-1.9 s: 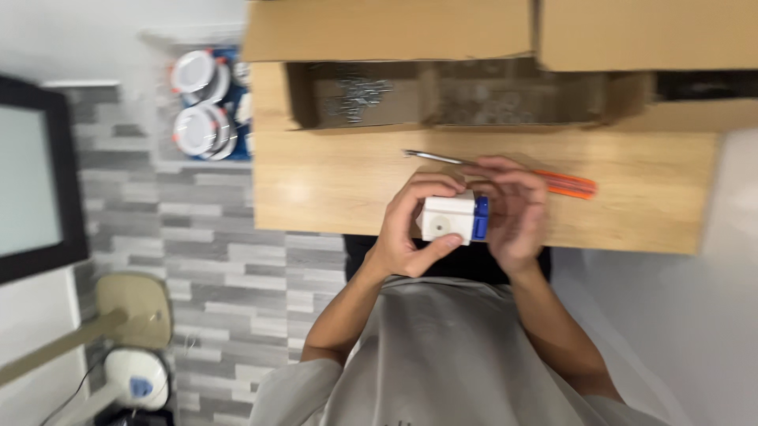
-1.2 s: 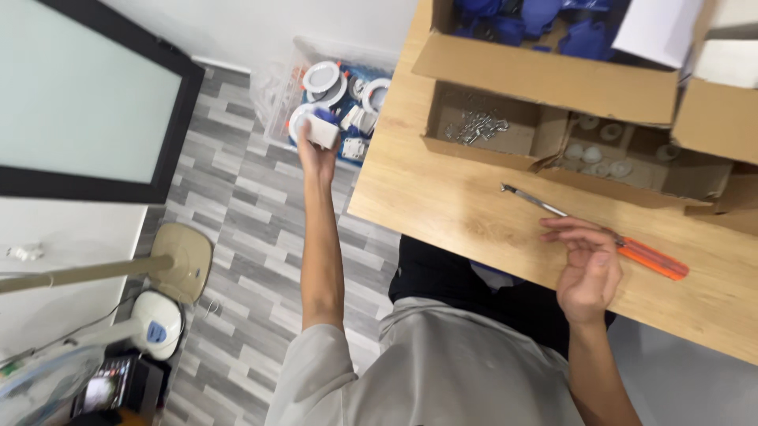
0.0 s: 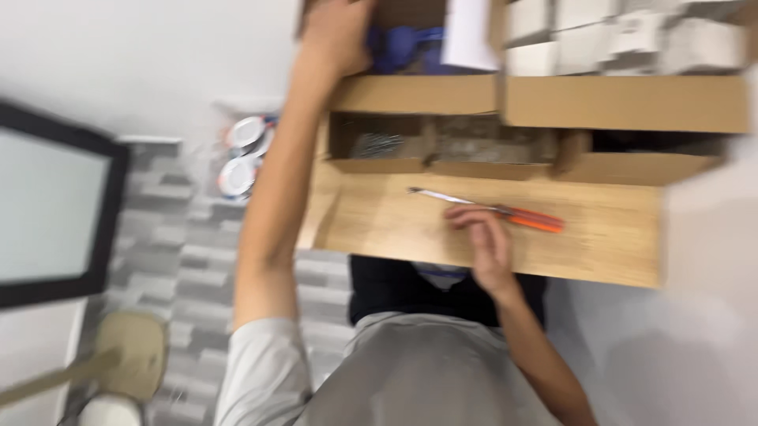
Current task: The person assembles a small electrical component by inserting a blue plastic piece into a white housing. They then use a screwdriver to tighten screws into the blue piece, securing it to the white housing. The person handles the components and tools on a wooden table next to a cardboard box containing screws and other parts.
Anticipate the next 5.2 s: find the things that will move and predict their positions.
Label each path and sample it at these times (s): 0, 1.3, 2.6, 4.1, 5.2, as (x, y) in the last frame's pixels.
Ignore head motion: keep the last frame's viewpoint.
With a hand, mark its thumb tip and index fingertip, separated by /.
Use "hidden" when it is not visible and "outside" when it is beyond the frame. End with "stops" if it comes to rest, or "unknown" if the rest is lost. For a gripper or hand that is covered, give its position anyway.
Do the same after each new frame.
blue socket piece with black core: hidden (435, 202) (467, 241) (466, 237) (472, 232)
black rubber gasket: hidden hidden hidden (657, 135) (482, 234)
left hand: (352, 46)/(368, 9) (441, 225)/(426, 188) (474, 260)/(460, 236) (480, 257)/(457, 234) (468, 239)/(469, 228)
right hand: (479, 226)/(456, 226) (624, 172)/(608, 180) (603, 126)/(637, 104) (646, 137)/(646, 127) (498, 239)/(500, 238)

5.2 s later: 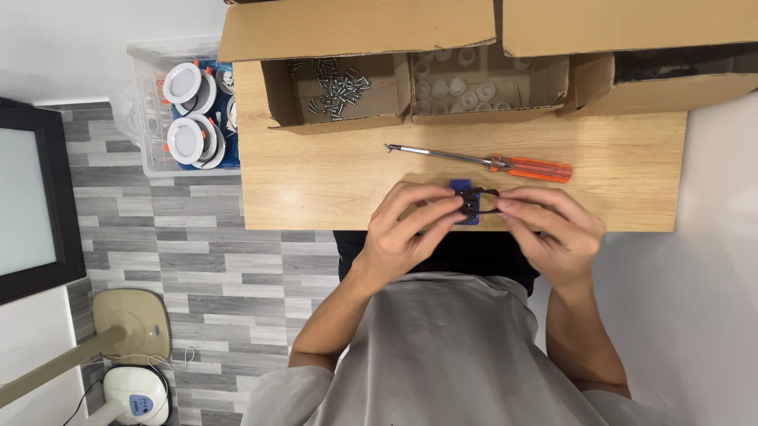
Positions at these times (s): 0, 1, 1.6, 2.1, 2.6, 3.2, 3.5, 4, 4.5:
black rubber gasket: (478, 201) (463, 199) (463, 198) (464, 199) (463, 200) (462, 201) (464, 202) (468, 207) (468, 207)
left hand: (461, 210)/(463, 199) (450, 213)/(459, 214) (451, 212)/(457, 213) (451, 215)/(457, 212) (446, 213)/(454, 213) (445, 218)/(453, 219) (450, 226)/(451, 223) (456, 231)/(447, 203) (466, 236)/(451, 197)
right hand: (496, 202)/(499, 203) (480, 211)/(479, 209) (476, 210)/(475, 208) (475, 209)/(475, 210) (477, 210)/(475, 214) (476, 215)/(475, 217) (473, 221)/(474, 220) outside outside

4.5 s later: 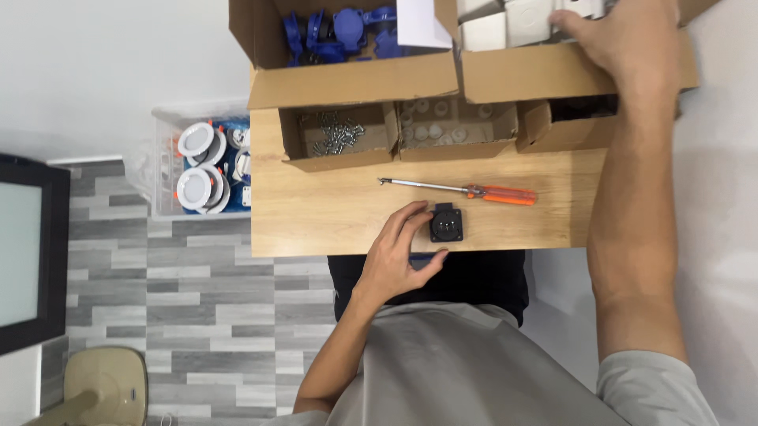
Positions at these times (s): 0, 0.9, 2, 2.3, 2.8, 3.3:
blue socket piece with black core: (445, 224) (436, 230) (372, 227) (388, 232) (413, 234) (433, 234)
black rubber gasket: (445, 224) (436, 230) (373, 227) (390, 231) hidden hidden
white plastic housing: (596, 11) (587, 186) (444, 228) (441, 227) (438, 235) (446, 234)
left hand: (446, 250)/(431, 216) (440, 246)/(434, 207) (388, 249)/(355, 192) (403, 259)/(373, 203) (430, 255)/(408, 210) (439, 256)/(436, 220)
right hand: (556, 14)/outside (655, 171)/(579, 160) (437, 245)/(449, 209) (425, 238)/(451, 212) (423, 259)/(444, 214) (423, 263)/(447, 214)

